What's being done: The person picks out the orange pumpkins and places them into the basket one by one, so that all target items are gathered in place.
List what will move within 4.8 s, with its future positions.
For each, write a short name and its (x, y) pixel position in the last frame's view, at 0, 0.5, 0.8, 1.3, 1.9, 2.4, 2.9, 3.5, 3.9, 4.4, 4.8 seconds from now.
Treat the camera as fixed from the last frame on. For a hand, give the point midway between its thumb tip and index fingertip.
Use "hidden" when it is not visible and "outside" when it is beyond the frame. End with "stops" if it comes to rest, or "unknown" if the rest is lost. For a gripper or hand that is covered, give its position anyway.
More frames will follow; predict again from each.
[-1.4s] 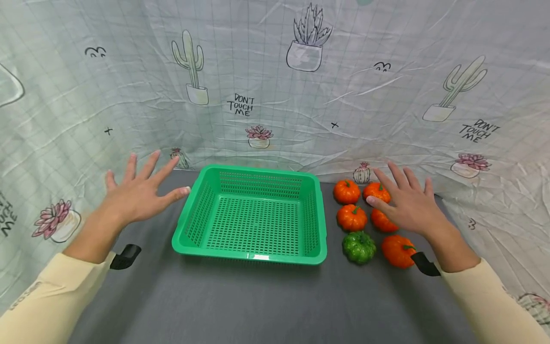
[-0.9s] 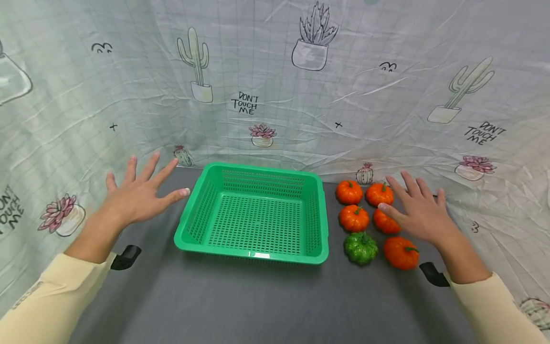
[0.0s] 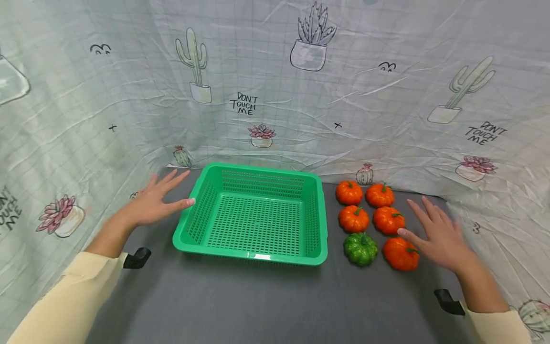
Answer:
small orange pumpkin: (400, 254) (400, 254) (400, 254) (399, 252) (402, 252) (399, 246) (385, 231) (358, 221) (337, 209) (318, 199) (307, 197)
right hand: (403, 215) (408, 238) (406, 246) (398, 252) (402, 252) (401, 247) (388, 233) (362, 222) (338, 210) (319, 199) (307, 197)

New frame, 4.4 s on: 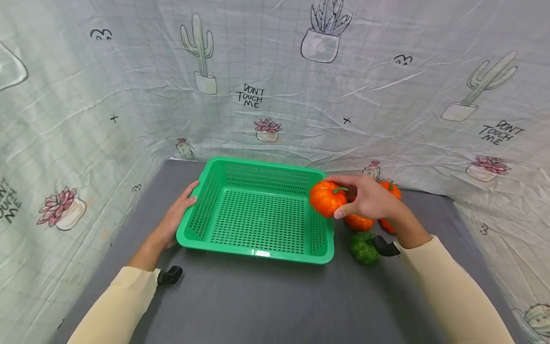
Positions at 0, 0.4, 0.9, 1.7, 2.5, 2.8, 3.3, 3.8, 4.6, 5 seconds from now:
small orange pumpkin: (327, 199) (317, 196) (300, 193) (279, 190) (259, 189) (253, 188) (245, 186) (242, 188) (238, 187) (236, 188)
right hand: (327, 198) (315, 195) (298, 192) (276, 191) (255, 189) (251, 188) (243, 186) (239, 187) stops

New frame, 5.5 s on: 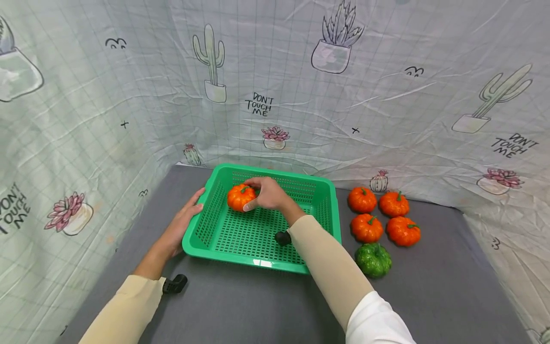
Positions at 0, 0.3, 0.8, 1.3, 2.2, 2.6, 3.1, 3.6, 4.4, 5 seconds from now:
right hand: (241, 197) (240, 197) (239, 200) (239, 200) (244, 197) (257, 188) (285, 184) (319, 186) (369, 197) (407, 211)

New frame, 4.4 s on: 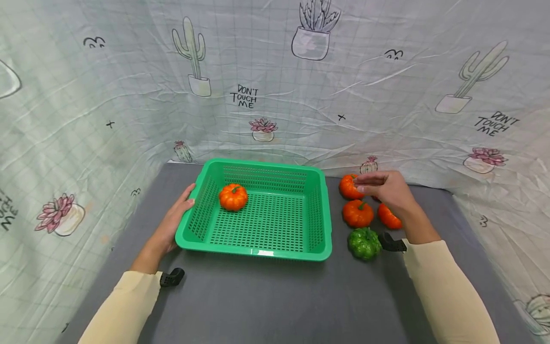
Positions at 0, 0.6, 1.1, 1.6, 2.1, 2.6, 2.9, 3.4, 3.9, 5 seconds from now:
small orange pumpkin: (390, 217) (390, 217) (390, 217) (390, 217) (390, 217) (393, 212) (391, 213) (393, 211) (391, 204) (358, 199)
right hand: (356, 184) (395, 196) (400, 206) (397, 210) (396, 211) (396, 209) (395, 212) (394, 212) (394, 204) (362, 197)

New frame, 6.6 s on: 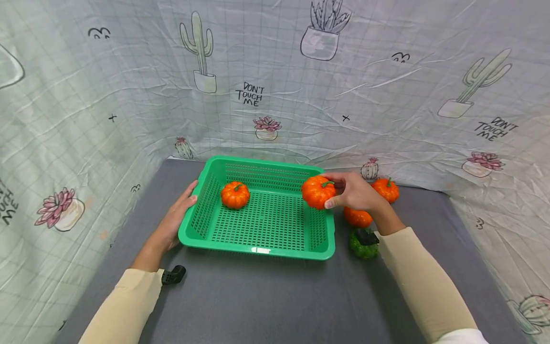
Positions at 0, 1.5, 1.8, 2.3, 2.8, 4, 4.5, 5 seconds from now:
small orange pumpkin: (319, 192) (289, 188) (282, 187) (276, 187) (271, 186) (267, 187) stops
right hand: (318, 191) (288, 188) (281, 188) (276, 187) (271, 186) (268, 185) (266, 186) (265, 189)

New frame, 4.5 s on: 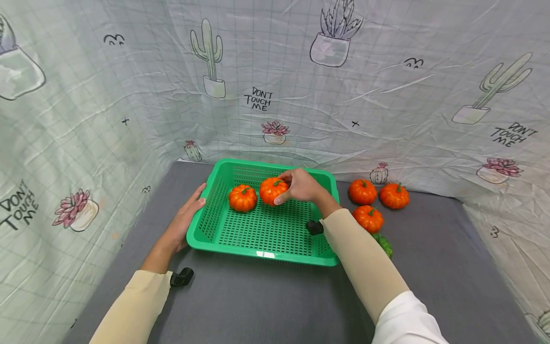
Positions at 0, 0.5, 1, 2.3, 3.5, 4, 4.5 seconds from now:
small orange pumpkin: (274, 192) (274, 194) (274, 198) (271, 201) (276, 204) stops
right hand: (273, 190) (273, 193) (272, 196) (270, 198) (305, 185) (327, 183) (351, 186)

